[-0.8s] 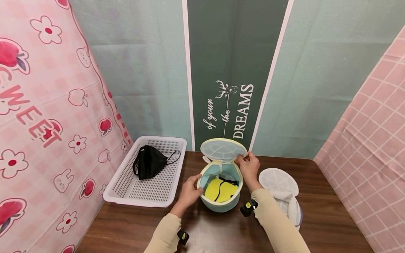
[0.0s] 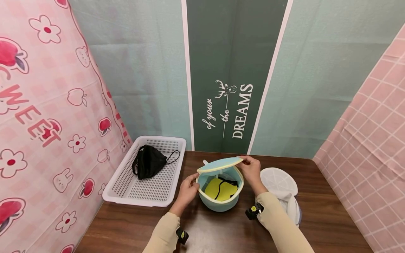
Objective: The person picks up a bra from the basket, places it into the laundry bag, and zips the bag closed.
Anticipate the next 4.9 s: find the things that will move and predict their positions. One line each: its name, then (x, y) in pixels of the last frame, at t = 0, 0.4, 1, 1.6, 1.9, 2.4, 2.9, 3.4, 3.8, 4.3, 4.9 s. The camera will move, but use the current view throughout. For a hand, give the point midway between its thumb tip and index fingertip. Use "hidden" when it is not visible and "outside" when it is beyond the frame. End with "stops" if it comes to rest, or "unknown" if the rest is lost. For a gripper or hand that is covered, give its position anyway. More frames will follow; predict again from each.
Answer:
left hand: (202, 181) (201, 179) (201, 178) (200, 180) (200, 180) (201, 181) (201, 182) (202, 183) (207, 172) (220, 168) (228, 166)
right hand: (240, 161) (240, 163) (240, 168) (246, 168) (243, 166) (238, 167) (239, 173) (239, 171) (240, 171) (238, 170) (236, 167)

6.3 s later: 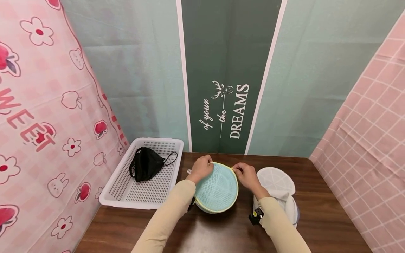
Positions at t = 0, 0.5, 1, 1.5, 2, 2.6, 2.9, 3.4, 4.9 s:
left hand: (216, 165) (209, 164) (202, 167) (202, 169) (206, 165) (223, 162) (230, 164) (233, 170) (219, 167)
right hand: (238, 170) (242, 173) (245, 177) (245, 177) (244, 177) (242, 174) (241, 174) (239, 173) (242, 176)

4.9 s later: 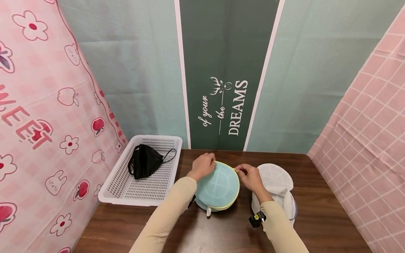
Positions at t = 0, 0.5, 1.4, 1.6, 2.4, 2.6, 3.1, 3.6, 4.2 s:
left hand: (218, 164) (207, 164) (206, 166) (209, 164) (234, 166) (234, 167) (233, 167) (222, 161) (212, 160)

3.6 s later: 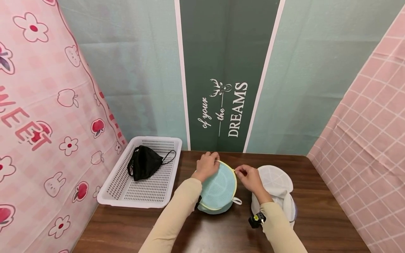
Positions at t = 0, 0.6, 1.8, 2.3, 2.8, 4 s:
blue mesh laundry bag with yellow trim: (216, 188) (214, 187) (209, 180) stops
left hand: (222, 163) (212, 162) (197, 161) (198, 160) (195, 159) (174, 164)
right hand: (241, 173) (241, 175) (238, 173) (238, 172) (245, 177) (270, 186)

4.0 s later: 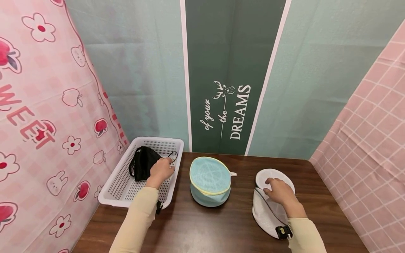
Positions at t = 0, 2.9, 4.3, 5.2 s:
white mesh laundry bag: (272, 202) (264, 200) (256, 195) (255, 196)
black bra: (144, 162) (144, 162) (151, 161) (156, 162)
left hand: (176, 165) (140, 171) (141, 172) (146, 166)
right hand: (271, 189) (290, 203) (281, 197) (281, 199)

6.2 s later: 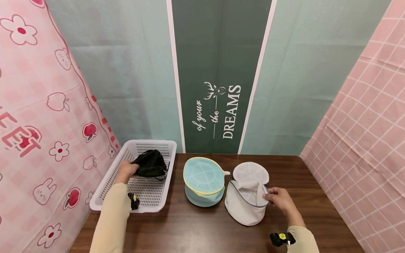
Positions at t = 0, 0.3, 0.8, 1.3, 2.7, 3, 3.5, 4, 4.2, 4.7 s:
black bra: (151, 164) (150, 162) (152, 156) (154, 150) (186, 151) (196, 154) (213, 162) (226, 168) (229, 168) (238, 160)
left hand: (136, 169) (135, 166) (137, 160) (140, 152) (173, 151) (183, 153) (200, 159) (213, 165) (216, 166) (225, 161)

